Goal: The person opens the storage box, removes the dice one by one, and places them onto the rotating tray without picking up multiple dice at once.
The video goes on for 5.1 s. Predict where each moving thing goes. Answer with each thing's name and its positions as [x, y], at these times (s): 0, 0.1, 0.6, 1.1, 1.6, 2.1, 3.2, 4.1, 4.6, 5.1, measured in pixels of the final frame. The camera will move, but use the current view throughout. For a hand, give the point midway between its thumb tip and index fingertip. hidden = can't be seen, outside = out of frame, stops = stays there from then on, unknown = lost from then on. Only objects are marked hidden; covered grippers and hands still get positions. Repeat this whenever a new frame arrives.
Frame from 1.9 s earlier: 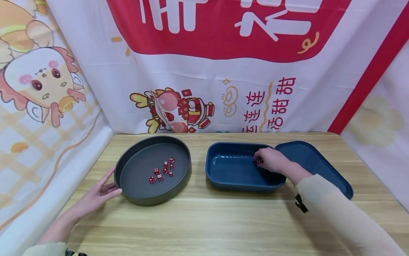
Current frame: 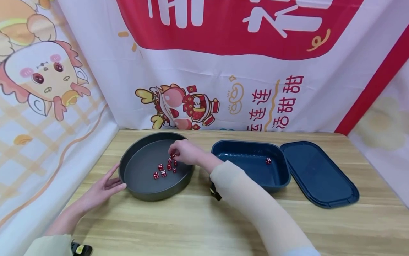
red die with white pips: [173, 155] [169, 158] [163, 159] stops
red die with white pips: [268, 161] [268, 161] [268, 161] [268, 161] [268, 161] [268, 161] [268, 161] [266, 161] [263, 163] [255, 156]
right hand: [168, 157] [165, 158] [158, 160] [162, 158] [179, 154] [214, 152] [258, 160] [257, 161] [258, 164] [250, 157]

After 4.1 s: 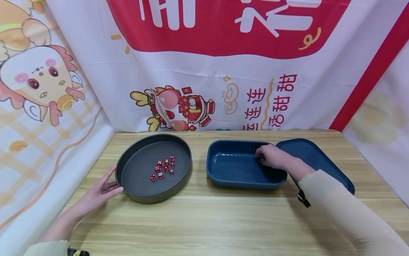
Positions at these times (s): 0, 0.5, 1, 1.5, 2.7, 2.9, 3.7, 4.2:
red die with white pips: [263, 160] [260, 162] [252, 155] [231, 148] [158, 169] [152, 169] [151, 171] [150, 171]
right hand: [254, 160] [255, 163] [247, 156] [227, 149] [155, 169] [148, 169] [147, 168] [165, 162]

